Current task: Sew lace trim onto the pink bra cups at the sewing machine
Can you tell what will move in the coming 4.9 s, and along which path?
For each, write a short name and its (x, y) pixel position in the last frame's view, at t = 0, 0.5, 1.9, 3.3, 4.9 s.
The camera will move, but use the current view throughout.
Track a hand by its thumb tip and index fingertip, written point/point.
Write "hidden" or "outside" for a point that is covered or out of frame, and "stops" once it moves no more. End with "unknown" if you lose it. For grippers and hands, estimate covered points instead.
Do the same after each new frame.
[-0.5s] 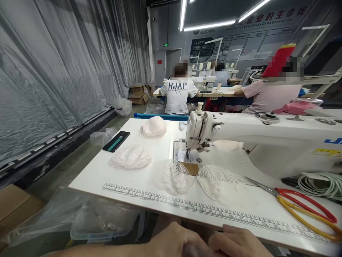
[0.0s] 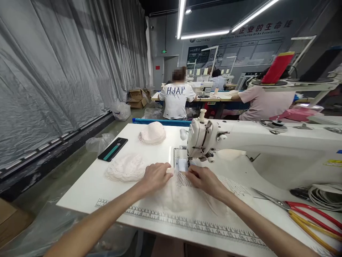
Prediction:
white lace cup piece: (176, 191) (181, 187) (191, 194) stops
sheer mesh lining piece: (179, 196) (189, 191) (190, 200) stops
sheer mesh lining piece: hidden hidden (228, 172) outside hidden
left hand: (171, 173)/(172, 169) (175, 191)/(182, 180) (226, 157)/(226, 160) (300, 240)/(279, 233) unknown
right hand: (188, 172)/(192, 180) (223, 150)/(221, 147) (238, 165)/(237, 163) outside/(338, 234) outside

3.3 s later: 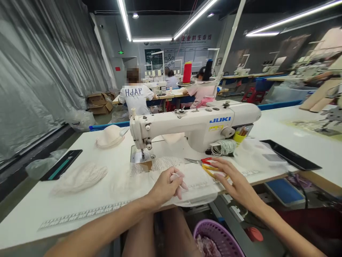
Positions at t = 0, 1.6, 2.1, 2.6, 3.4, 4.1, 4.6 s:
white lace cup piece: (131, 178) (131, 178) (131, 178) (131, 178) (137, 172) (133, 170) (137, 173)
white lace cup piece: (166, 167) (166, 167) (166, 167) (166, 167) (171, 149) (181, 154) (181, 154)
sheer mesh lining piece: (128, 186) (128, 186) (128, 186) (128, 186) (139, 177) (132, 175) (136, 177)
sheer mesh lining piece: (197, 186) hidden hidden (180, 209) (182, 151) (186, 154) (186, 154)
right hand: (217, 175)/(210, 167) (174, 216)/(171, 213) unknown

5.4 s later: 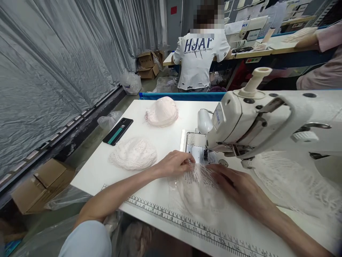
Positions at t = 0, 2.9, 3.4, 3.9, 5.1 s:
white lace cup piece: (198, 191) hidden (209, 188) stops
white lace cup piece: (291, 182) (291, 182) (291, 182) (292, 181) (313, 204)
sheer mesh lining piece: (197, 200) outside outside hidden hidden
sheer mesh lining piece: (305, 189) (305, 189) (305, 189) (312, 190) (332, 209)

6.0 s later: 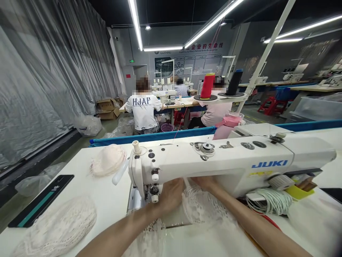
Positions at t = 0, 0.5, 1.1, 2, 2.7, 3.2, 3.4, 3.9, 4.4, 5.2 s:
white lace cup piece: (147, 236) (147, 236) (147, 236) (147, 236) (147, 236) (147, 236) (147, 236) (139, 239) (145, 238) (144, 232)
sheer mesh lining piece: (188, 186) (209, 232) outside outside outside outside outside outside (133, 256) (137, 245)
left hand: (179, 191)/(188, 183) (192, 191)/(200, 184) outside outside outside outside outside (132, 227)/(138, 226) (134, 222)/(139, 226) (143, 205)/(143, 204)
right hand: (183, 166)/(179, 163) (253, 242)/(247, 247) outside (167, 251)/outside outside outside outside (151, 240)/(157, 253) (156, 227)/(161, 236) (148, 216)/(147, 213)

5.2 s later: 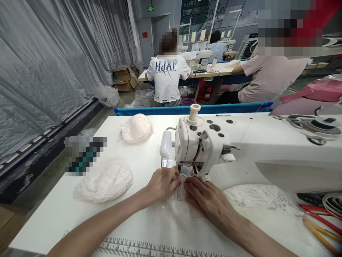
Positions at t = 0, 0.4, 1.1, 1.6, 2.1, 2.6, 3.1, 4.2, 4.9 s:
white lace cup piece: (177, 200) (177, 197) (179, 197) (177, 188) (184, 181) (184, 182) (181, 179) stops
sheer mesh lining piece: (176, 213) (177, 209) (179, 209) (177, 197) (185, 193) (184, 192) (182, 189) (181, 189) (181, 184)
left hand: (178, 179)/(178, 178) (172, 173)/(173, 180) (176, 181)/(182, 182) unknown
right hand: (188, 191)/(184, 187) (190, 187)/(182, 180) (189, 188)/(182, 183) (189, 185)/(184, 177) (192, 196)/(187, 197) (190, 189)/(187, 191) (192, 198)/(185, 199) (192, 203)/(185, 205) (185, 214)/(185, 195)

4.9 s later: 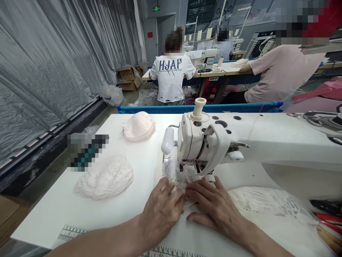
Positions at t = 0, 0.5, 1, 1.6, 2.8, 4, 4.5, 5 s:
white lace cup piece: (183, 178) (183, 172) (181, 172) (172, 167) (162, 181) outside outside outside
sheer mesh lining piece: (183, 184) (181, 176) (180, 175) (170, 169) (159, 183) outside outside outside
left hand: (183, 198)/(186, 197) (182, 181)/(184, 176) (180, 176)/(182, 175) (180, 180)/(181, 184) (180, 208)/(172, 207) outside outside outside
right hand: (187, 216)/(186, 196) (184, 191)/(184, 169) (186, 190)/(184, 170) (190, 197)/(186, 181) (194, 185)/(190, 183) outside outside outside

